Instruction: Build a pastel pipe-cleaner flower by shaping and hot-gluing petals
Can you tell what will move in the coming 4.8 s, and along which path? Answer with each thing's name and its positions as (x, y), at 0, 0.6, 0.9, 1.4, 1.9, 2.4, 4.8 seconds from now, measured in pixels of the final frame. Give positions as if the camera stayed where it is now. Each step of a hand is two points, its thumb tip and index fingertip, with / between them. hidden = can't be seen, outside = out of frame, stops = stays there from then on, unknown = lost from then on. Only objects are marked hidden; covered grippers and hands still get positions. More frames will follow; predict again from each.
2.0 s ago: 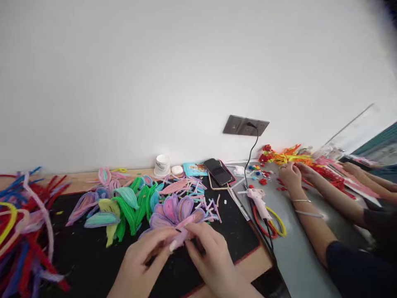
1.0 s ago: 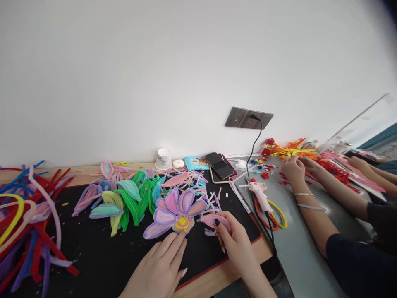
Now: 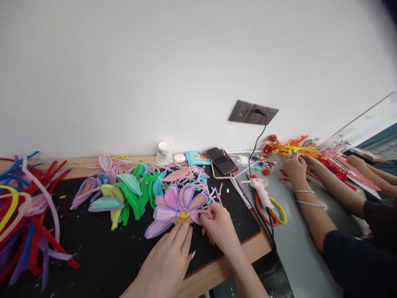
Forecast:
left hand: (186, 248)/(191, 228) (187, 243)/(193, 222) (187, 244)/(193, 223) (187, 244)/(193, 221) (189, 244)/(193, 220) (192, 245)/(194, 220) (128, 188)/(136, 184)
right hand: (205, 218)/(207, 220) (206, 211)/(205, 214) (210, 210)/(210, 218) (208, 210)/(209, 218) (207, 205)/(208, 214) (208, 217)/(202, 210) (261, 196)/(264, 191)

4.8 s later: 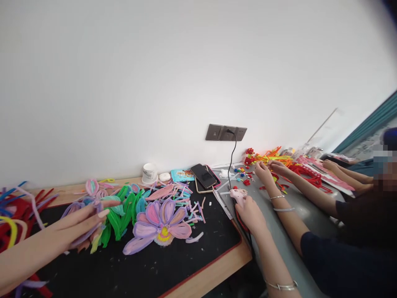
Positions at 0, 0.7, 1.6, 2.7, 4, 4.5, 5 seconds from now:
pink hot glue gun: (240, 197) (229, 196) (201, 215) (206, 214) (213, 211) (246, 198) (242, 202)
purple-edged pink pipe-cleaner petal: (87, 225) (150, 216) (158, 214) (153, 216) (152, 214) (137, 221) (137, 224)
left hand: (109, 204)/(117, 202) (148, 212)/(153, 215) (159, 211)/(160, 217) (154, 212)/(156, 216) (150, 212)/(152, 214) (146, 215)/(140, 217) (148, 223)/(147, 220)
right hand: (239, 205)/(243, 201) (224, 208)/(223, 209) (197, 225)/(198, 230) (203, 225)/(206, 235) (208, 221)/(208, 225) (248, 204)/(248, 205) (247, 204)/(251, 198)

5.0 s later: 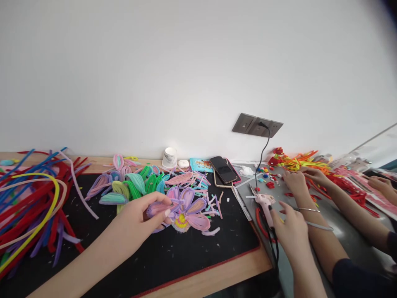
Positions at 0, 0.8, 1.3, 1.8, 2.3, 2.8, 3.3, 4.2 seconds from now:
purple-edged pink pipe-cleaner petal: (159, 209) (188, 235) (184, 235) (187, 229) stops
left hand: (171, 210)/(169, 207) (176, 266)/(188, 231) (165, 260)/(177, 230) (174, 250)/(183, 228) (176, 253)/(185, 227) (175, 252)/(185, 229) (173, 255)/(185, 230) (170, 261)/(181, 233)
right hand: (273, 210)/(277, 204) (190, 252)/(190, 232) (192, 246)/(184, 242) (193, 240)/(183, 234) (193, 237)/(182, 233) (193, 235)/(182, 232) (193, 236)/(181, 234) (194, 242)/(185, 242)

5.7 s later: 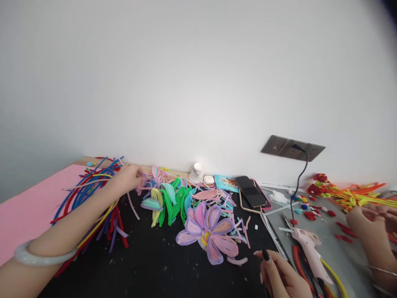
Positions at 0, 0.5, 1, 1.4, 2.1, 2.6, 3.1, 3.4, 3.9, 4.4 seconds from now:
pink hot glue gun: (310, 250) (310, 250) (306, 241) (322, 240) (256, 247) (248, 246) (248, 246) (251, 243) (321, 246) (306, 243)
purple-edged pink pipe-cleaner petal: (141, 182) (148, 185) (156, 188) (169, 201) (195, 220) (196, 223) (196, 222) (197, 225) (187, 232) (188, 253)

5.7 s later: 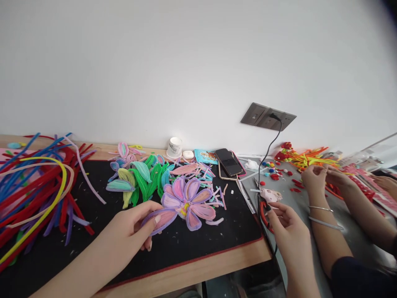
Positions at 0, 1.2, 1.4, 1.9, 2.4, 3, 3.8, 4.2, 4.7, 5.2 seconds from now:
pink hot glue gun: (271, 197) (271, 197) (271, 197) (271, 197) (271, 197) (271, 197) (271, 197) (270, 196) (280, 197) (242, 216)
purple-edged pink pipe-cleaner petal: (160, 220) (158, 202) (157, 199) (170, 199) (171, 200) (173, 199) (170, 197) (166, 198) (170, 206) (182, 207)
short pale pink pipe-cleaner scrap: (225, 189) (226, 186) (227, 178) (189, 192) (191, 191) (196, 189) (225, 191) stops
right hand: (268, 209)/(268, 205) (230, 191)/(229, 192) (232, 186)/(230, 186) (202, 204)/(197, 211) (202, 202)/(199, 211) (206, 196)/(202, 203) (234, 190)/(232, 190) (269, 202)/(284, 203) (273, 204)/(279, 204) (231, 223)/(227, 222)

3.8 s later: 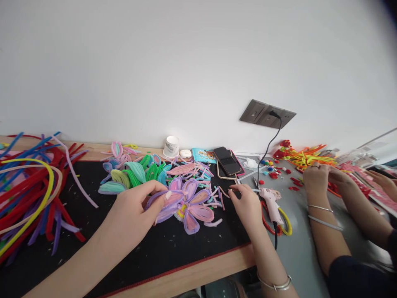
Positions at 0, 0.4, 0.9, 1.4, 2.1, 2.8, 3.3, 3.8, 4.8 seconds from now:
pink hot glue gun: (271, 203) (270, 196) (280, 197) (243, 221) (233, 220) (232, 221) (260, 197) (264, 193) (265, 198)
purple-edged pink pipe-cleaner petal: (166, 200) (161, 201) (165, 210) (179, 211) (180, 211) (180, 212) (164, 217) (167, 220) (170, 225)
left hand: (171, 195)/(165, 201) (166, 197)/(160, 198) (166, 204)/(162, 210) (176, 213)/(179, 219) (175, 215)/(181, 222) (175, 215)/(180, 223) (165, 221)/(167, 217) unknown
right hand: (233, 190)/(231, 190) (269, 202)/(283, 202) (273, 204)/(278, 203) (230, 227)/(226, 224) (219, 226)/(214, 222) (218, 226)/(222, 239) (257, 207)/(257, 202) (263, 199)/(272, 194) (240, 216)/(237, 211)

